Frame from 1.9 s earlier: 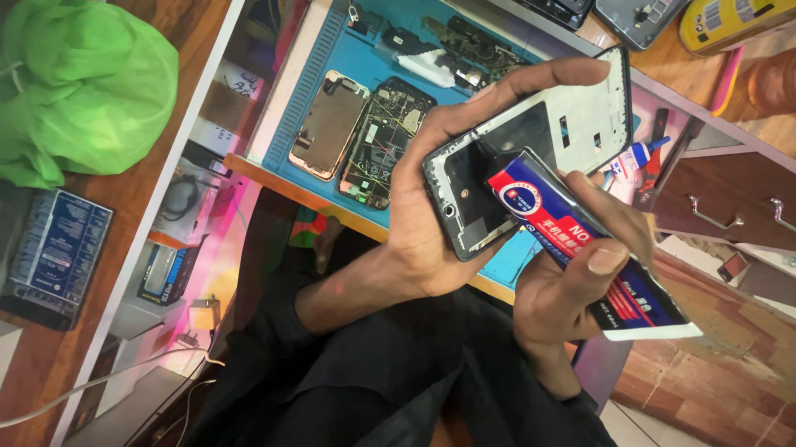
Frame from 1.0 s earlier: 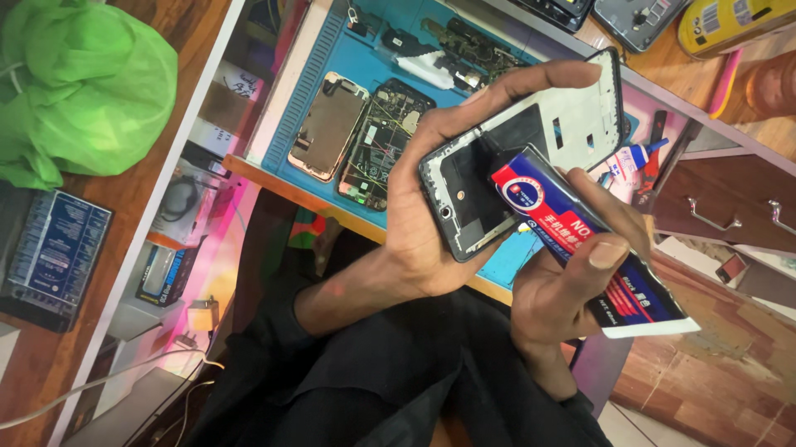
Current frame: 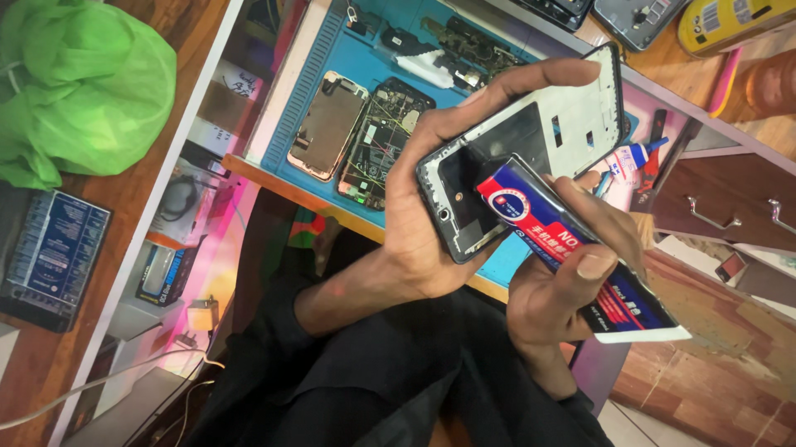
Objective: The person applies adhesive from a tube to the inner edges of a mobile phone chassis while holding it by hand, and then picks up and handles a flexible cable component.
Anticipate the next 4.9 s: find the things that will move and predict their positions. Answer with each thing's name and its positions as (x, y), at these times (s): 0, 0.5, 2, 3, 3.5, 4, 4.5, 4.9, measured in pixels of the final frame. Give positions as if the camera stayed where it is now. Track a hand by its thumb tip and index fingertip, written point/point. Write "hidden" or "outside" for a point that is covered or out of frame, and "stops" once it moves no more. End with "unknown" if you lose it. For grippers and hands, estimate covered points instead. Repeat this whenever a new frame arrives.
blue and red adhesive tube: (577, 252) (587, 243) (588, 246) (569, 255) (597, 235) (592, 248) (601, 252) (599, 253)
left hand: (466, 103)/(554, 107) (467, 100)/(558, 105) (464, 107)/(553, 108) (467, 102)/(556, 109) (463, 108)/(556, 111) (464, 108)/(573, 83) (467, 101)/(590, 48) (470, 99)/(588, 55)
right hand: (608, 247)/(575, 190) (612, 245)/(574, 190) (614, 242)/(583, 191) (603, 251)/(573, 193) (626, 239)/(595, 183) (628, 244)/(607, 189) (635, 253)/(616, 191) (634, 249)/(617, 193)

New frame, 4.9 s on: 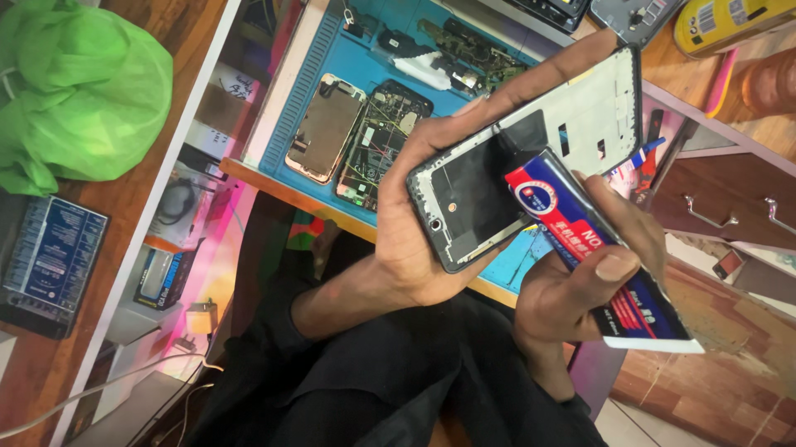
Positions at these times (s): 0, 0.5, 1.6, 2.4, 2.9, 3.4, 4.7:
black and silver phone chassis: (526, 153) (521, 156) (522, 155) (522, 157) (520, 158) (499, 151) (489, 166)
blue and red adhesive tube: (595, 252) (608, 238) (616, 228) (624, 222) (615, 224) (594, 221) (693, 185)
left hand: (461, 99)/(579, 54) (460, 102)/(569, 59) (450, 108)/(556, 67) (448, 109)/(556, 60) (445, 107)/(553, 60) (435, 93)/(545, 52) (427, 88)/(530, 66)
right hand: (629, 248)/(612, 191) (642, 237)/(616, 184) (649, 228)/(615, 176) (653, 223)/(622, 170) (648, 224)/(616, 173) (631, 215)/(605, 164) (761, 207)/(733, 169)

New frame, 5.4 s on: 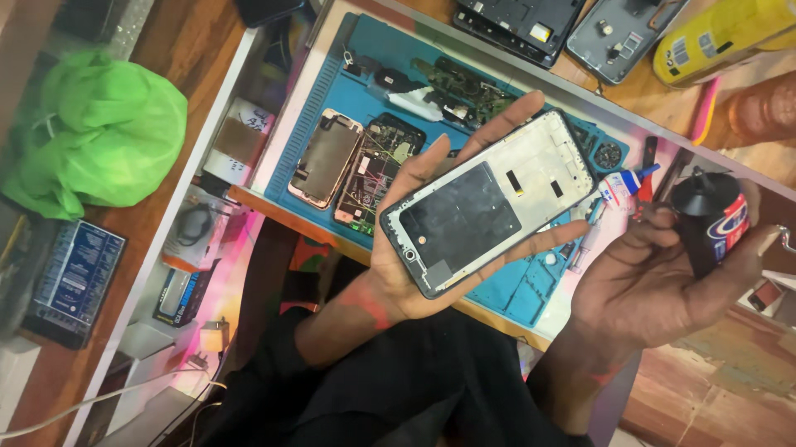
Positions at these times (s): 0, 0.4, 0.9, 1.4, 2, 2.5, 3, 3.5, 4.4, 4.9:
black and silver phone chassis: (489, 204) (493, 200) (477, 196) (472, 195) (460, 197) (464, 198) (466, 200) (465, 208) (465, 233) (482, 243)
blue and red adhesive tube: (713, 220) (681, 219) (732, 234) (602, 263) (566, 262) (570, 257) (564, 262) (562, 271) (557, 293) (705, 301)
left hand: (440, 127)/(537, 98) (452, 129)/(546, 107) (440, 128)/(536, 101) (429, 126)/(525, 112) (418, 128)/(522, 107) (425, 136)/(511, 124) (424, 138)/(513, 126) (425, 141)/(514, 130) (429, 170)/(519, 159) (451, 178)/(538, 164)
right hand: (771, 236)/(726, 198) (746, 246)/(730, 209) (791, 283)/(724, 215) (628, 275)/(617, 219) (574, 260)/(568, 211) (580, 259)/(574, 208) (571, 253)/(567, 208) (567, 259)/(561, 215) (567, 281)/(564, 237) (751, 317)/(694, 278)

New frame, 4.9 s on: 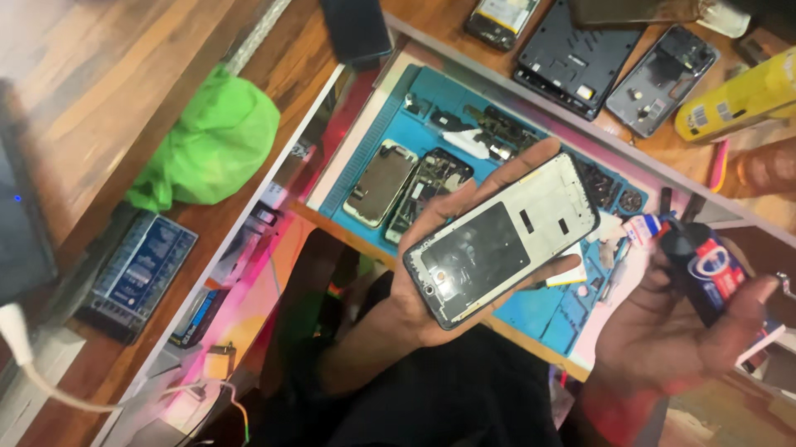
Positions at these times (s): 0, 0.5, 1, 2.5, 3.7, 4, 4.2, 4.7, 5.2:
black and silver phone chassis: (501, 242) (558, 265) (502, 291) (461, 221) (455, 229) stops
blue and red adhesive tube: (716, 281) (777, 335) (724, 344) (588, 287) (563, 276) (562, 279) (565, 273) stops
left hand: (467, 183)/(543, 165) (465, 286)/(543, 217) (474, 233)/(542, 212) (426, 164)/(507, 140) (417, 163)/(507, 144) (417, 164)/(508, 143) (416, 165)/(505, 141) (414, 168)/(499, 144) (414, 166)/(498, 147)
right hand: (763, 290)/(702, 260) outside/(766, 316) (788, 364)/(727, 319) (589, 281)/(595, 233) (561, 267)/(562, 220) (561, 272)/(562, 221) (566, 269)/(564, 222) (568, 262)/(564, 217) (569, 264)/(570, 217)

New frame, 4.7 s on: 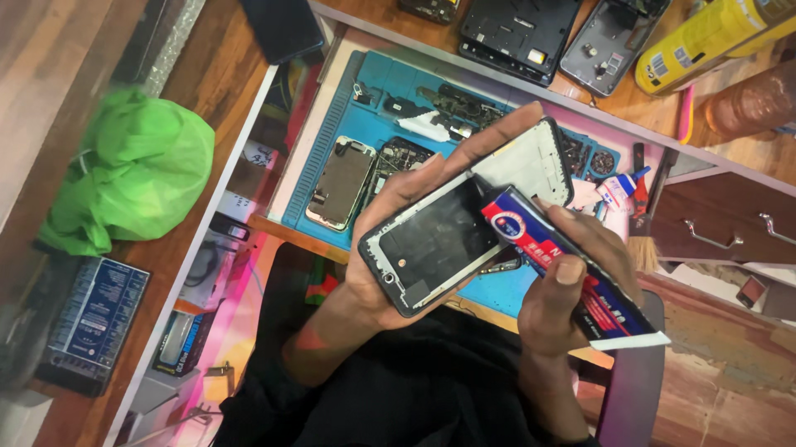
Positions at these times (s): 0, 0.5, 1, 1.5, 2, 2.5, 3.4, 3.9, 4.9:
blue and red adhesive tube: (565, 267) (569, 267) (577, 265) (564, 272) (576, 265) (578, 263) (586, 259) (579, 262) (587, 254)
right hand: (573, 256)/(567, 216) (574, 258)/(573, 216) (580, 257)/(579, 218) (574, 261)/(570, 222) (582, 259)/(577, 221) (585, 256)/(583, 216) (592, 250)/(588, 213) stops

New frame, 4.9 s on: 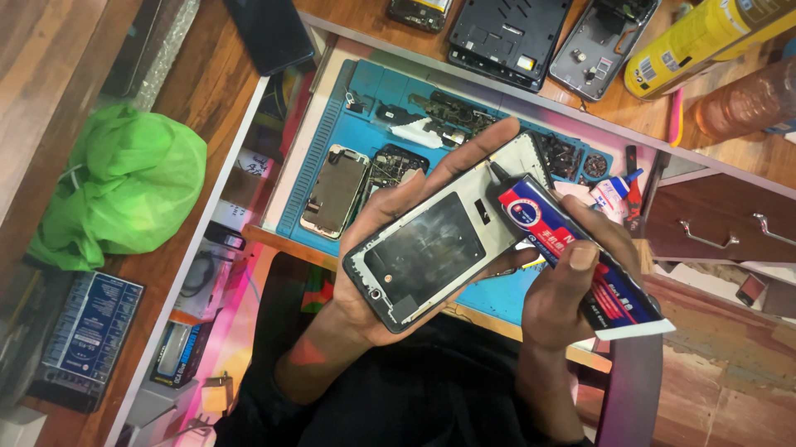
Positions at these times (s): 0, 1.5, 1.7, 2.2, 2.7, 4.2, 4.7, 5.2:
black and silver phone chassis: (450, 232) (434, 244) stops
blue and red adhesive tube: (577, 256) (592, 271) (582, 274) (578, 274) (571, 275) (576, 273) (581, 266) (585, 267)
left hand: (417, 170)/(501, 146) (429, 179)/(516, 129) (429, 181)/(512, 129) (430, 179)/(516, 128) (430, 177)/(513, 127) (432, 180)/(513, 128) (428, 180)/(510, 127) (426, 183)/(510, 130)
right hand: (582, 249)/(581, 214) (594, 265)/(591, 225) (586, 265)/(583, 223) (584, 263)/(580, 225) (578, 266)/(572, 226) (586, 263)/(586, 222) stops

